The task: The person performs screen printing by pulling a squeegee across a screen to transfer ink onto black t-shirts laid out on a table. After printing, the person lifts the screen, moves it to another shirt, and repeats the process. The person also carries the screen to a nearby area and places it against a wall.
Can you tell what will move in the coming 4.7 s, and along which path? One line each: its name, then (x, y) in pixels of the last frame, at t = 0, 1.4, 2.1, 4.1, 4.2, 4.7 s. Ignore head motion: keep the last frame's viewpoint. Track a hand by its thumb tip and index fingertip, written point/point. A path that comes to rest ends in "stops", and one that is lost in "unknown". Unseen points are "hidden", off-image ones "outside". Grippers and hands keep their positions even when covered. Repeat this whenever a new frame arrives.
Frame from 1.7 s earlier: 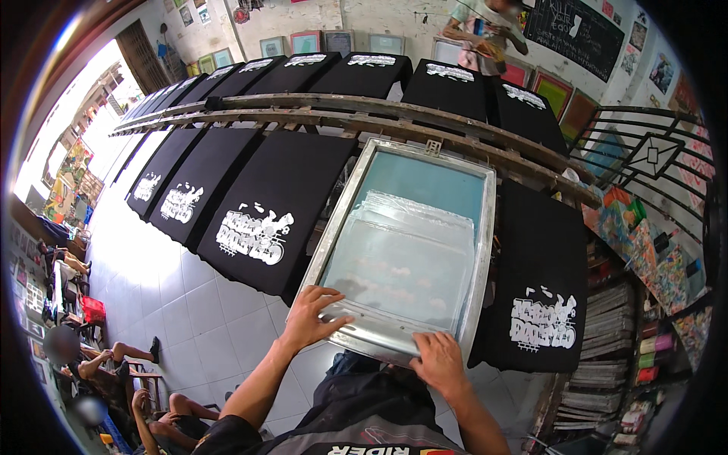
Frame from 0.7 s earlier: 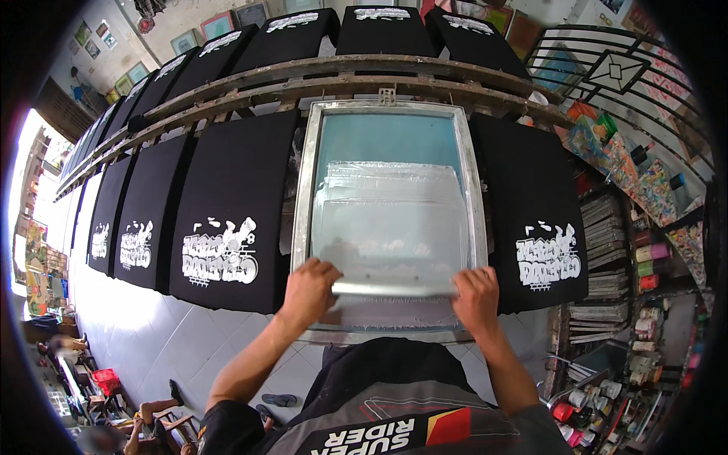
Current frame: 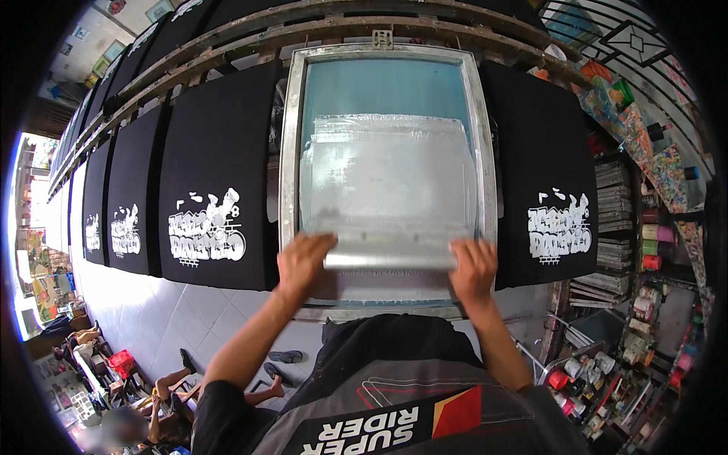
aluminium screen printing frame with blue mesh: (389, 168) (389, 168) (389, 168) (426, 194) (436, 199) (549, 238)
wide aluminium squeegee: (390, 251) (394, 274) (393, 210) (418, 323) (426, 324) (515, 336)
left hand: (324, 260)/(333, 241) (323, 283)/(331, 266) (329, 213)/(339, 198) (313, 275)/(318, 280) (327, 279)/(330, 282) (476, 300)/(457, 299)
right hand: (460, 253)/(454, 249) (468, 276)/(460, 268) (465, 205)/(459, 201) (526, 268)/(517, 270) (534, 273)/(525, 277) (592, 306)/(578, 312)

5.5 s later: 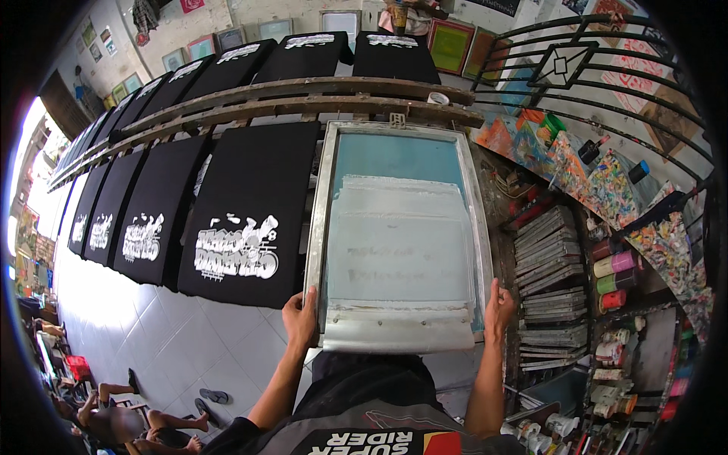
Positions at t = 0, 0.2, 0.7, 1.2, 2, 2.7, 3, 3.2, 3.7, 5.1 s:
wide aluminium squeegee: (398, 330) (400, 323) (397, 322) (397, 318) (405, 299) (404, 267) (407, 202) (405, 220) (407, 310) (408, 322)
left hand: (312, 288)/(311, 296) (315, 281)/(313, 290) (318, 275)/(309, 280) (324, 298)/(314, 292) (354, 305)/(356, 290) (354, 273)/(357, 259) (357, 206)/(364, 197) (354, 220)/(362, 211) (352, 315)/(365, 301) (355, 321)/(365, 313)
right hand: (497, 280)/(491, 293) (495, 276)/(491, 286) (484, 277)/(485, 283) (436, 341)/(440, 314) (458, 299)/(458, 290) (462, 273)/(458, 265) (453, 212)/(451, 202) (455, 226)/(452, 218) (463, 311)/(460, 305) (459, 324)/(456, 318)

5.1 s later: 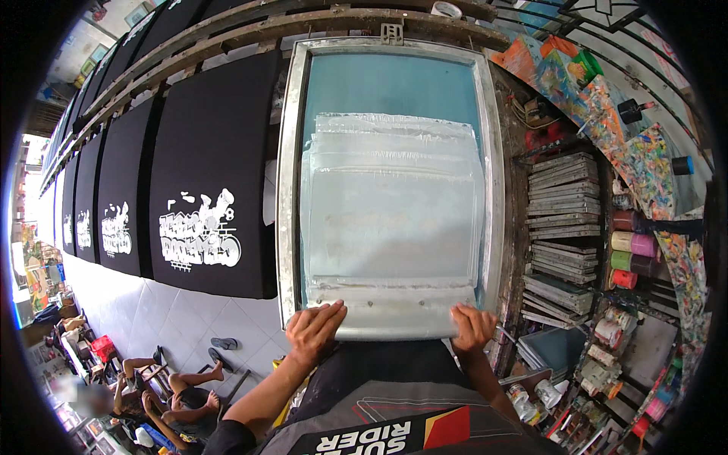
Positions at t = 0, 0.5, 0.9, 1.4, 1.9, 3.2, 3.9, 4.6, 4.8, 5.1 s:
wide aluminium squeegee: (395, 315) (401, 163) (393, 286) (392, 320) (387, 312) (325, 425) outside outside outside outside
left hand: (332, 315)/(343, 307) (341, 185)/(335, 161) (322, 294)/(335, 277) (338, 329)/(323, 309) (319, 318)/(306, 323) outside/(354, 451) outside outside outside outside
right hand: (456, 315)/(454, 309) (463, 180)/(468, 165) (465, 294)/(454, 281) (447, 335)/(454, 318) (454, 312)/(466, 326) (314, 365)/(318, 350) outside outside outside outside

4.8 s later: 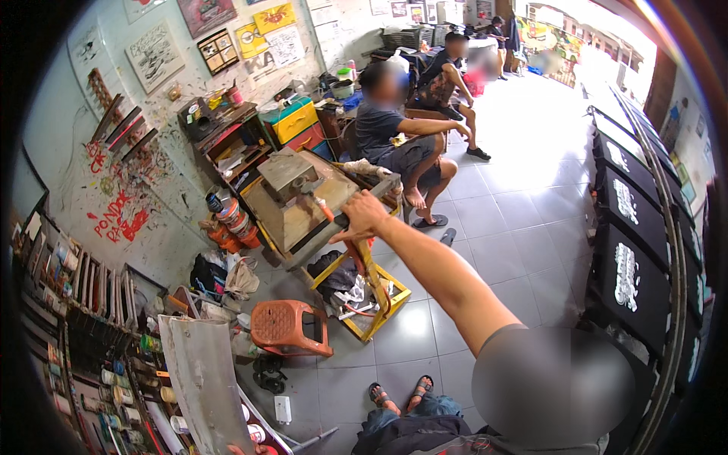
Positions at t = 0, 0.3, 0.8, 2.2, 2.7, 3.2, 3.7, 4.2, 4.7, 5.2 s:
wide aluminium squeegee: (205, 384) (204, 360) (216, 321) (411, 228) (499, 169) (521, 145) (492, 107) (497, 88) (516, 88) (523, 79)
flash dryer on yellow wheeled stand: (298, 196) (316, 210) (411, 254) (545, 152) (552, 121) (549, 112) (551, 117) (550, 109) (549, 88) (546, 72)
left hand: (230, 443)/(234, 437) (229, 420)/(228, 414) (198, 378)/(205, 372) (372, 252)/(371, 257) (481, 173)/(465, 175) (506, 143)/(491, 146) (478, 114)/(480, 121) (486, 99)/(489, 103) (504, 89)/(505, 94) (516, 78)/(517, 81)
right hand: (335, 246)/(351, 216) (344, 290)/(368, 258) (377, 386)/(418, 374) (558, 184)/(577, 186) (554, 129)/(568, 132) (551, 112)/(563, 114) (552, 125)/(565, 126) (555, 118)/(567, 119) (546, 83)/(555, 84) (546, 71)/(553, 72)

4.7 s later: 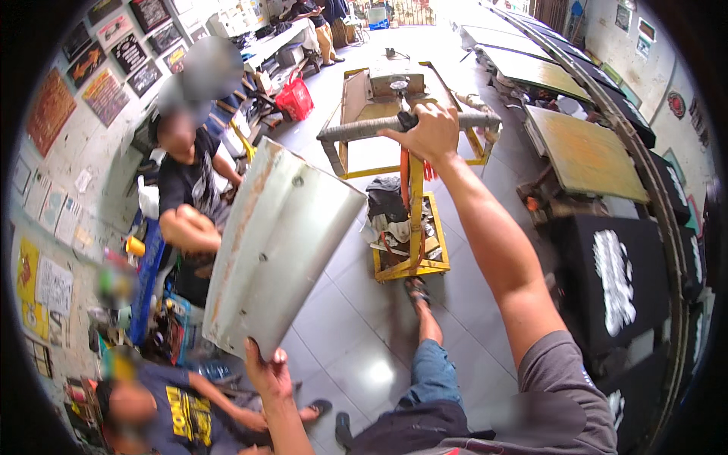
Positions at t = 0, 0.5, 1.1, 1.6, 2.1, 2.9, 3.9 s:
wide aluminium squeegee: (282, 248) (324, 111) (309, 69) (286, 48) (289, 37) (293, 37) (295, 39)
flash dryer on yellow wheeled stand: (398, 102) (378, 28) (362, 10) (365, 12) (368, 19) (347, 17) (317, 14)
left hand: (241, 339)/(255, 335) (297, 140)/(306, 143) (292, 78)/(298, 82) (292, 58)/(297, 59) (290, 49)/(296, 51) (294, 48)/(298, 51) (295, 43)/(297, 48)
right hand: (378, 137)/(413, 111) (377, 49)/(395, 43) (354, 21)/(367, 18) (357, 30)/(369, 26) (360, 39)/(370, 35) (341, 37)/(345, 31) (310, 29)/(314, 24)

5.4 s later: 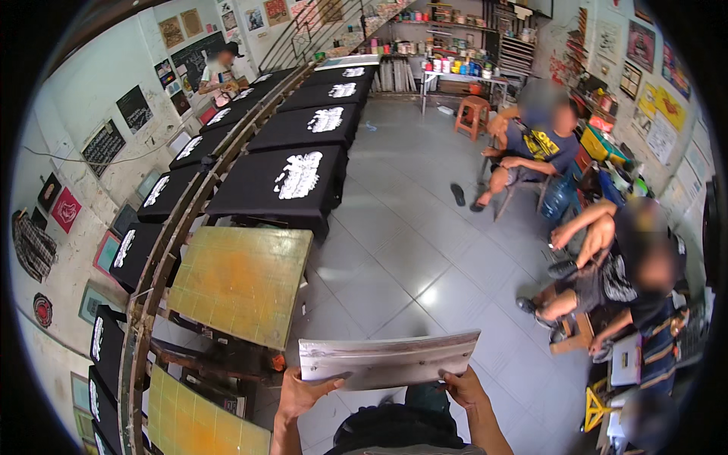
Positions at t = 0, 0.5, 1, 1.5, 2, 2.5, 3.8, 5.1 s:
wide aluminium squeegee: (389, 361) (381, 215) (372, 148) (399, 120) (402, 93) (408, 81) (469, 68) (536, 75)
left hand: (338, 381)/(332, 371) (359, 236)/(347, 237) (358, 156)/(353, 162) (382, 111)/(377, 120) (389, 86)/(384, 92) (397, 78)/(394, 84) (457, 61)/(458, 63) (515, 69)/(515, 73)
right hand: (443, 374)/(442, 358) (424, 206)/(420, 210) (406, 141)/(400, 148) (426, 128)/(419, 133) (425, 98)/(420, 103) (429, 81)/(425, 85) (478, 75)/(480, 78) (537, 77)/(538, 78)

